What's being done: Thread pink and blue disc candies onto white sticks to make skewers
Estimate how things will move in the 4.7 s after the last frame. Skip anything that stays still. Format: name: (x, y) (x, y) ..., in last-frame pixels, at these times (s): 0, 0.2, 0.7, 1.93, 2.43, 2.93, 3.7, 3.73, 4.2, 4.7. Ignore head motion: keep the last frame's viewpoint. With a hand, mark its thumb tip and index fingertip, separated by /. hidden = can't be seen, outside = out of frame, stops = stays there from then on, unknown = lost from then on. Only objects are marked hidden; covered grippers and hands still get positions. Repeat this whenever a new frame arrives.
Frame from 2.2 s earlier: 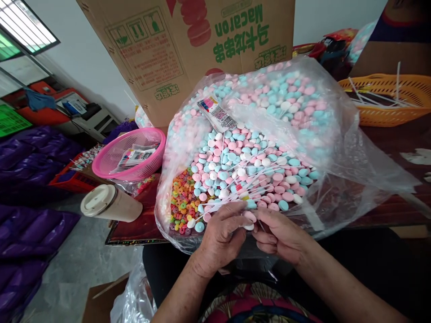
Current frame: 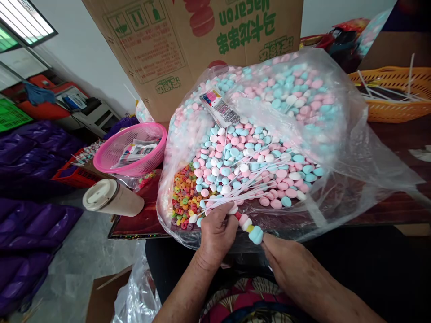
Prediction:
candy skewer with blue bottom disc: (251, 230) (246, 224) (242, 219) (362, 164) (361, 171) stops
white skewer stick: hidden hidden hidden hidden hidden hidden (260, 152) (259, 152) (261, 170) (258, 186)
white disc candy: hidden hidden hidden hidden hidden hidden hidden hidden (247, 180) (237, 193)
left hand: (233, 216)/(234, 203) (232, 214)/(233, 203) (223, 185)/(228, 197) (280, 223)/(287, 218) (242, 199)/(243, 200) (236, 162)/(235, 164) (237, 173)/(241, 169) (236, 174)/(242, 168) (247, 180)/(238, 175) (243, 192)/(238, 186)
right hand: (269, 249)/(261, 256) (260, 238)/(256, 249) (259, 238)/(253, 246) (348, 178)/(349, 185) (270, 178)/(271, 181) (255, 183)/(253, 182) (264, 157)/(265, 160) (265, 157)/(265, 160) (254, 172)/(248, 176) unknown

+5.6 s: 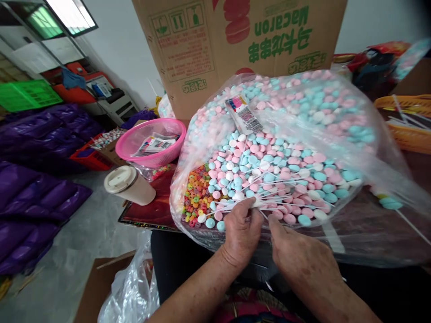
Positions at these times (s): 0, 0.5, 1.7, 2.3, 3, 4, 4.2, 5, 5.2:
white skewer stick: (266, 218) (260, 220) (245, 226) (250, 214) (238, 222) (301, 208) (326, 205) (283, 223) (279, 222)
white disc candy: (256, 204) (255, 213) (252, 231) (254, 217) (244, 227) (303, 208) (327, 205) (289, 229) (284, 227)
left hand: (255, 211)/(256, 200) (244, 218)/(247, 206) (228, 220)/(231, 215) (205, 208)/(207, 203) (230, 210)/(226, 207) (294, 224)/(298, 225) (294, 206)/(292, 205) (269, 204)/(263, 197) (264, 208)/(260, 198)
right hand: (279, 236)/(267, 219) (268, 222)/(260, 223) (271, 246)/(258, 243) (259, 227)/(257, 234) (258, 235)/(249, 235) (306, 218)/(301, 218) (310, 215)/(305, 217) (301, 239)/(292, 246) (298, 243)/(290, 247)

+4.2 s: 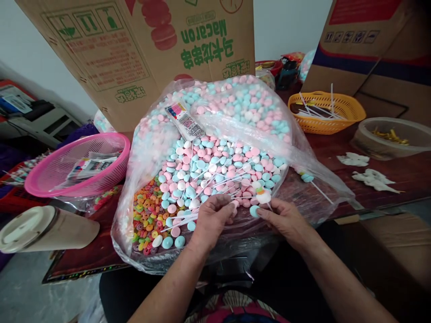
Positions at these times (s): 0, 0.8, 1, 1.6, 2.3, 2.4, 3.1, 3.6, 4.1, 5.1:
white skewer stick: (263, 196) (233, 224) (232, 223) (227, 216) (210, 226) (213, 221) (202, 232) stops
white disc candy: (264, 196) (238, 228) (236, 226) (230, 217) (217, 227) (217, 223) (206, 233) stops
blue disc candy: hidden (211, 208) (212, 210) (218, 215) (207, 222) (205, 223) (196, 228) stops
left hand: (239, 205)/(239, 204) (216, 210)/(212, 204) (214, 214)/(212, 204) (217, 225)/(219, 210) (201, 216)/(207, 216) (186, 219)/(186, 210) (158, 230)/(164, 227) (173, 225)/(173, 223) (176, 227)/(175, 223) (158, 224)/(166, 221)
right hand: (253, 209)/(252, 212) (246, 236)/(243, 244) (248, 239)/(243, 244) (239, 226)/(236, 234) (219, 235)/(217, 235) (218, 233)/(221, 241) (211, 244)/(210, 249) (211, 245)/(208, 245) (215, 247)/(213, 250) (210, 245)/(215, 255)

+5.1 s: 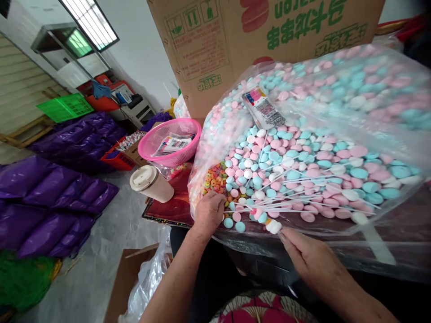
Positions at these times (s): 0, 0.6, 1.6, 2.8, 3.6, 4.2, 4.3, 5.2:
white skewer stick: (268, 222) (267, 220) (270, 214) (317, 201) (320, 225) (312, 225) (306, 224) (293, 217)
white disc candy: (273, 226) (272, 225) (274, 220) (325, 206) (330, 233) (321, 232) (313, 231) (293, 223)
blue disc candy: (263, 217) (263, 215) (264, 210) (312, 198) (314, 221) (305, 220) (300, 219) (287, 214)
pink disc candy: hidden hidden hidden (310, 209) (284, 198) (289, 204) (286, 204) (288, 201)
left hand: (222, 200)/(228, 200) (252, 212)/(253, 210) (254, 192)/(268, 200) (312, 206)/(309, 203) (292, 201)/(286, 196) (283, 210)/(287, 200) (283, 210)/(285, 200) (287, 186)/(294, 203)
right hand: (280, 236)/(282, 249) (283, 237)/(277, 242) (279, 229)/(279, 247) (341, 212)/(327, 203) (345, 244)/(341, 260) (348, 259)/(332, 256) (336, 252)/(323, 251) (301, 234)/(287, 237)

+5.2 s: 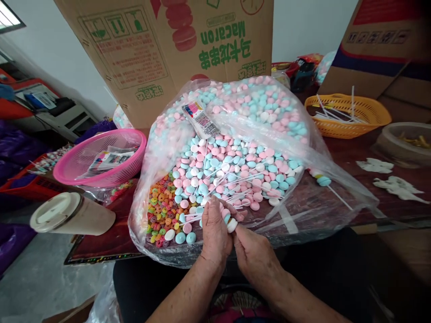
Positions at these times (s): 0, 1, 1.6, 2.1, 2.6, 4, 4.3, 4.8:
white skewer stick: (228, 221) (280, 204) (314, 194) (320, 183) (325, 174) (329, 184) stops
white skewer stick: hidden hidden hidden hidden hidden (296, 174) (299, 177) (280, 181)
white disc candy: (232, 225) (286, 210) (320, 201) hidden hidden (330, 184) stops
blue disc candy: (227, 218) (279, 202) (313, 189) hidden hidden hidden hidden hidden
pink disc candy: (221, 208) (265, 189) (303, 177) hidden hidden hidden hidden hidden
left hand: (218, 195)/(226, 208) (243, 208)/(240, 194) (242, 209)/(234, 193) (261, 247)/(264, 242) (272, 237)/(276, 226) (255, 221)/(257, 221) (251, 221)/(251, 216) (245, 217)/(239, 215)
right hand: (236, 235)/(229, 240) (290, 218)/(295, 236) (322, 210)/(316, 221) unknown

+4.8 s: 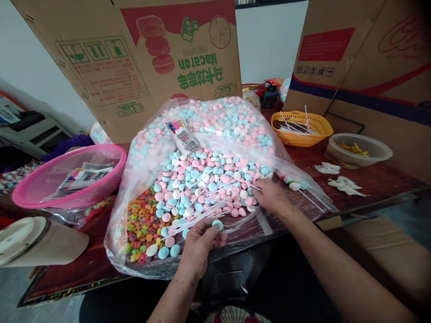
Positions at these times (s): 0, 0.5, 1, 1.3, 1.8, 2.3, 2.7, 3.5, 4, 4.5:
white skewer stick: (255, 188) (236, 208) (228, 216) (228, 212) (221, 231) (219, 232) (219, 234) (217, 226) (198, 250) (200, 243)
blue disc candy: (217, 225) (220, 221) (216, 222) (215, 226) (196, 217) (198, 221) (206, 226) (218, 225) (201, 251) (205, 245)
left hand: (222, 225)/(219, 223) (224, 219)/(222, 217) (221, 227)/(219, 217) (220, 228)/(220, 219) (202, 220)/(197, 211) (196, 229)/(195, 215) (206, 235)/(208, 219) (165, 241)/(165, 235) (172, 243)/(169, 242) (156, 238)/(160, 237)
right hand: (254, 190)/(253, 191) (228, 218)/(228, 218) (219, 224)/(223, 226) (217, 226)/(223, 224) (235, 241)/(226, 237) (238, 249)/(230, 244) (229, 245)/(225, 248) (218, 238)/(224, 247) (206, 260)/(209, 268) (207, 255)/(218, 268)

